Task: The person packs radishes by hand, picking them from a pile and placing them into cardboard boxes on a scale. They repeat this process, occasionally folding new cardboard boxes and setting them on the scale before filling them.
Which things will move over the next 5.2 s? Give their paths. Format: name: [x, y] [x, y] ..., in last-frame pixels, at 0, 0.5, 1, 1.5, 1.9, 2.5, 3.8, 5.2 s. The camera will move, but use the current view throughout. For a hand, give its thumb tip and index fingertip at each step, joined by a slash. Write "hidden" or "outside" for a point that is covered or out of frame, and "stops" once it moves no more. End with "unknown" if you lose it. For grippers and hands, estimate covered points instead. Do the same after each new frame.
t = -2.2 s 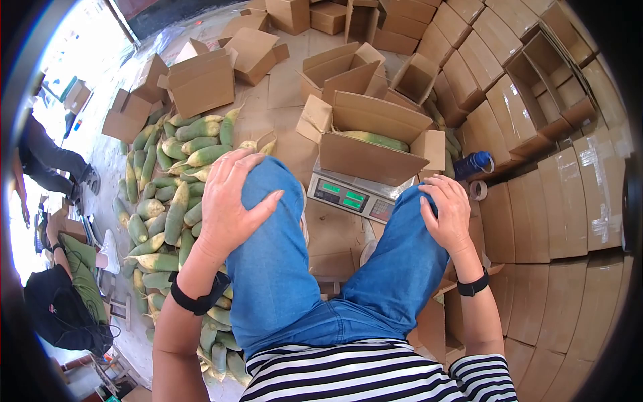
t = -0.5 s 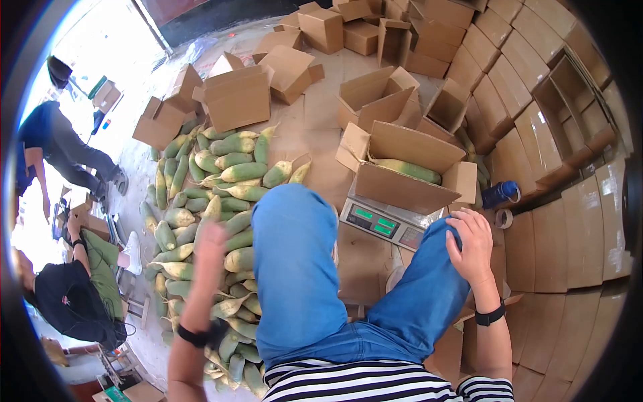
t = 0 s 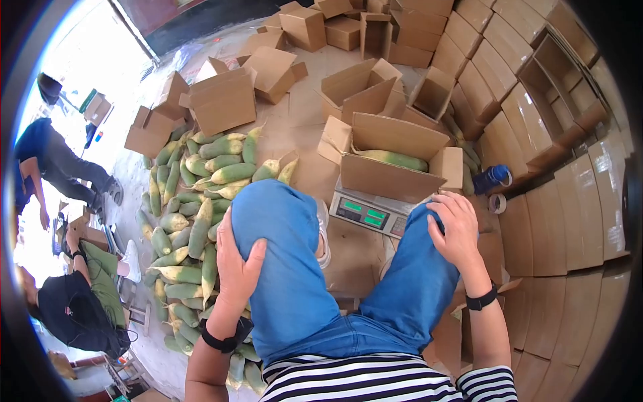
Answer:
open cardboard box filled with radishes: [392, 161] [392, 161] [392, 161] [392, 161] [392, 161] [392, 161] [501, 269] [466, 293]
open cardboard box with radishes: [454, 337] [454, 337] [454, 337] [455, 332] [451, 354] [444, 355] stops
left hand: [262, 241]/[228, 208] [274, 234]/[243, 204] [270, 227]/[243, 200] [263, 223]/[237, 199] [256, 223]/[229, 198] [299, 154]/[284, 124] [473, 265]/[468, 258] [347, 198]/[332, 144]
right hand: [434, 218]/[434, 208] [455, 273]/[459, 258] [485, 338]/[499, 328] [480, 343]/[488, 343] [470, 366]/[476, 368] [501, 252]/[499, 249] [535, 279]/[536, 287] [451, 205]/[451, 190]

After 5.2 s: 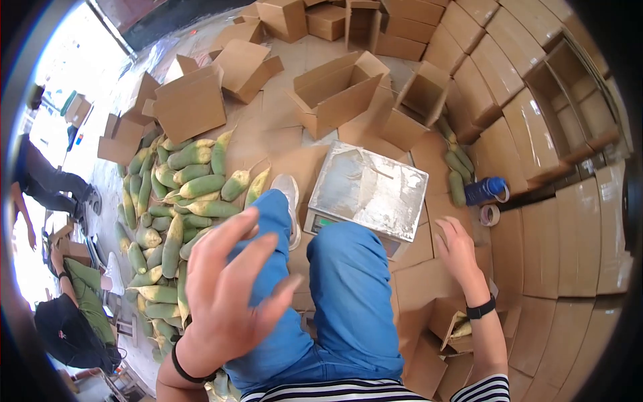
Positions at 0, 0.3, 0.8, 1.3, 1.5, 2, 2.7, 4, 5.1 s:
empty open cardboard box: [339, 92] [339, 92] [334, 89] [297, 102] [303, 106] [363, 163] [379, 177] stops
left hand: [291, 298]/[257, 245] [254, 267]/[268, 240] [246, 259]/[252, 230] [256, 269]/[253, 240] [256, 267]/[250, 238] [256, 268]/[246, 245] [256, 270]/[247, 249] [229, 312]/[219, 304] [188, 301]/[192, 302]
right hand: [439, 238]/[440, 221] [337, 145]/[330, 130] [306, 103]/[304, 95] [297, 101]/[296, 97] [315, 69]/[312, 64] [451, 156]/[442, 157] [472, 176]/[463, 166] [433, 248]/[433, 241] [423, 241]/[424, 234]

